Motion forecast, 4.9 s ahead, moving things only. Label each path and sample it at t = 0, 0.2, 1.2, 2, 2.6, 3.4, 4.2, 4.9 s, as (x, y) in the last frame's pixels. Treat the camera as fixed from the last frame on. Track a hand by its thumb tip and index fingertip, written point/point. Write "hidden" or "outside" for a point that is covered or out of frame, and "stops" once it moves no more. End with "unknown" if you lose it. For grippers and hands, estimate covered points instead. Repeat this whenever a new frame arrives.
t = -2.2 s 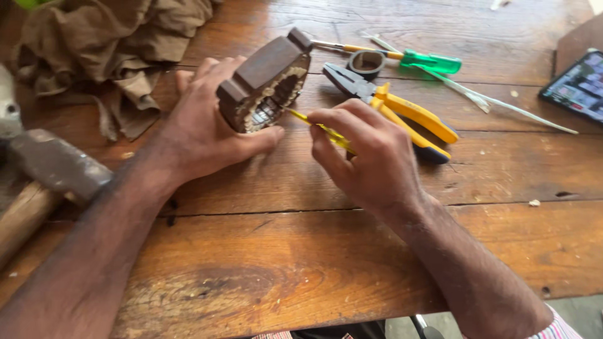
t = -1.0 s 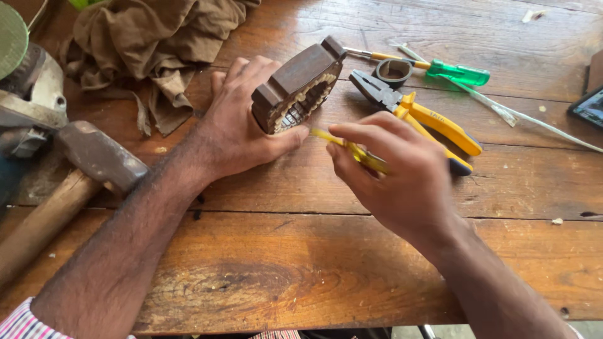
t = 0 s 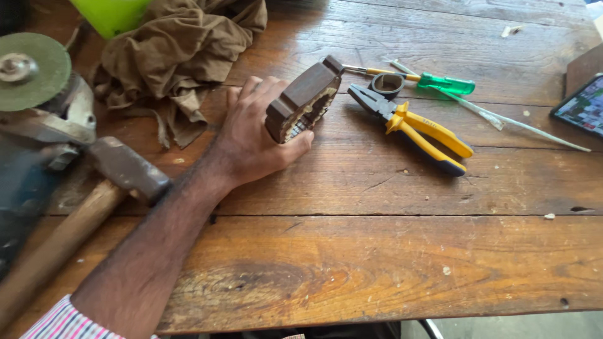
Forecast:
small yellow screwdriver: (295, 222) (279, 242) (351, 149) (354, 146) (348, 147) (343, 162) (338, 158) (329, 153)
left hand: (306, 141)/(298, 96) (308, 142)/(297, 96) (303, 140)/(300, 129) (305, 139)/(291, 96) (301, 147)/(285, 83) (299, 155)/(286, 98) (304, 159)/(281, 81) (319, 108)/(316, 111)
right hand: outside (303, 263)/(306, 253) (339, 155)/(339, 138) (345, 150)/(342, 134) (342, 157)/(339, 138) (335, 168)/(331, 147) (331, 166)/(327, 144) (328, 162)/(321, 142)

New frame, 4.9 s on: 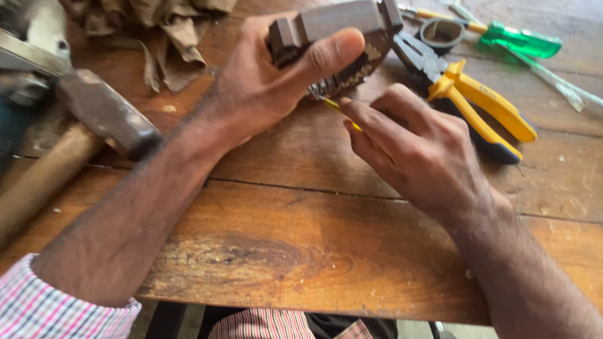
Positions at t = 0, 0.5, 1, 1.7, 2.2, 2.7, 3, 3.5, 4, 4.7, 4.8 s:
small yellow screwdriver: (351, 120) (356, 113) (333, 110) (346, 126) (362, 113) (368, 122) (334, 107) (370, 116) (347, 104) (343, 110) (340, 112)
left hand: (345, 59)/(342, 65) (344, 56)/(352, 57) (347, 58)/(350, 63) (357, 58)/(361, 56) (356, 57)/(345, 71) (358, 66)/(341, 80) (359, 62)/(340, 84) (357, 59)/(348, 71) (351, 60)/(348, 72) (359, 62)/(349, 81) (358, 64)/(346, 81)
right hand: (347, 131)/(342, 105) (345, 119)/(342, 95) (340, 133)/(339, 110) (341, 137)/(330, 107) (335, 108)/(335, 97) (348, 120)/(342, 100) (342, 145)/(337, 109) (357, 119)/(347, 105) (360, 111)/(347, 111) (347, 135)/(347, 111) (350, 139)/(348, 115)

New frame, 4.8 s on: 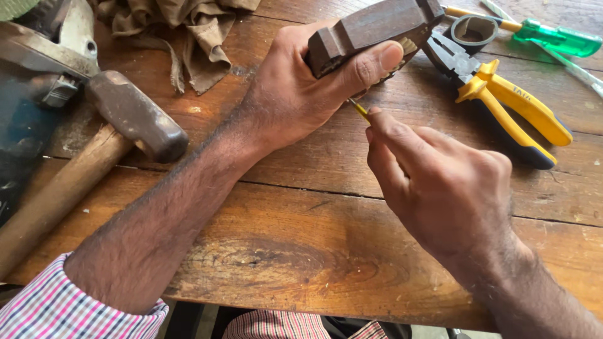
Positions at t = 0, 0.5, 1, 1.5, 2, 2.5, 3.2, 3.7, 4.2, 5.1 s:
brown metal motor stator: (375, 40) (345, 43) (338, 42) (334, 41) (331, 41) (335, 40) (350, 41) (358, 41) (355, 42) (336, 41)
small yellow screwdriver: (365, 113) (345, 109) (378, 125) (369, 122) (343, 110) (333, 98) (375, 120) (370, 124) (353, 111) (356, 118)
left hand: (389, 65)/(372, 81) (362, 57)/(347, 75) (358, 55)/(335, 81) (351, 54)/(329, 76) (351, 47)/(311, 72) (356, 48)/(320, 68) (368, 53)/(330, 65) (377, 53)/(338, 69) (372, 50)/(333, 68) (360, 49)/(316, 59)
right hand: (374, 141)/(373, 117) (355, 147)/(355, 111) (358, 117)/(349, 103) (353, 119)/(349, 104) (348, 132)/(338, 93) (342, 120)/(341, 97) (362, 125)/(370, 105) (362, 130)/(364, 113) (357, 138)/(361, 118) (343, 137)/(352, 116)

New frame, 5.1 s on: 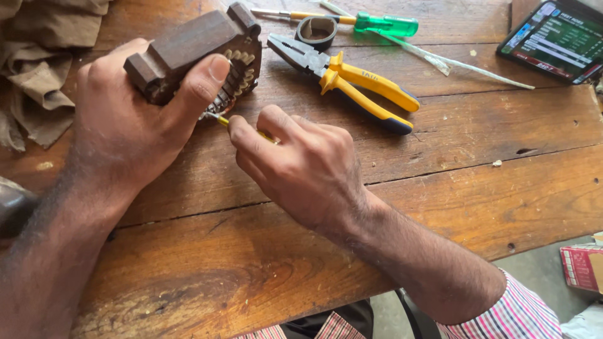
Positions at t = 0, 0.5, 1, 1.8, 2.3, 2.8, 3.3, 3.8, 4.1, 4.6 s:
small yellow screwdriver: (243, 129) (224, 126) (223, 144) (258, 122) (256, 123) (255, 127) stops
left hand: (218, 64)/(186, 81) (213, 58)/(188, 82) (214, 59)/(184, 83) (209, 123)/(184, 96) (204, 120)/(179, 96) (211, 108)/(182, 74) (210, 125)/(192, 92) (219, 127)/(200, 74) (222, 126)/(203, 73) (223, 127)/(204, 101)
right hand: (238, 149)/(237, 128) (235, 150)/(232, 123) (226, 153)/(229, 144) (250, 124)/(257, 117) (247, 126)/(256, 116) (247, 130)/(255, 123) stops

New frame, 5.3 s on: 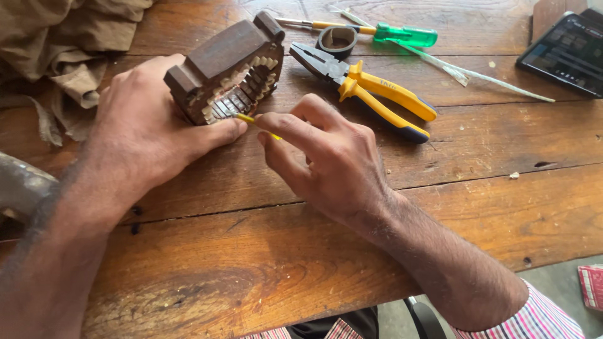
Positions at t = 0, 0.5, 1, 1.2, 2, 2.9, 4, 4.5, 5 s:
small yellow screwdriver: (264, 128) (262, 132) (267, 133) (266, 127) (273, 117) (273, 121) (274, 124) (273, 125) (278, 129)
left hand: (239, 134)/(211, 97) (230, 135)/(220, 97) (241, 128)/(230, 90) (239, 127)/(228, 97) (236, 91)/(225, 66) (230, 88)/(213, 74) (231, 131)/(215, 94) (233, 126)/(221, 96) (235, 127)/(213, 84)
right hand: (264, 141)/(259, 117) (260, 144)/(254, 124) (261, 141)/(254, 122) (265, 139)/(259, 115) (268, 126)/(263, 99) (268, 127)/(266, 105) (269, 129)/(266, 107) (266, 131)/(267, 111) (262, 133)/(268, 108)

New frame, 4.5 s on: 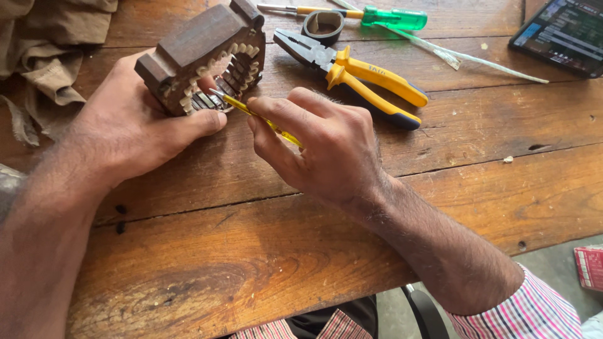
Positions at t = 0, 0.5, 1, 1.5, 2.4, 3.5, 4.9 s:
brown metal motor stator: (203, 58) (202, 61) (214, 60) (227, 60) (241, 58) stops
small yellow screwdriver: (260, 117) (265, 121) (259, 112) (264, 106) (277, 119) (278, 119) (288, 114)
left hand: (222, 120)/(208, 89) (223, 121)/(199, 77) (220, 116)/(213, 86) (226, 122)/(209, 84) (236, 120)/(219, 86) (237, 129)/(219, 102) (239, 123)/(221, 95)
right hand: (254, 124)/(253, 102) (249, 125)/(254, 99) (255, 121)/(249, 97) (258, 114)/(256, 92) (271, 121)/(272, 107) (259, 111)/(276, 116) (278, 111)/(281, 112)

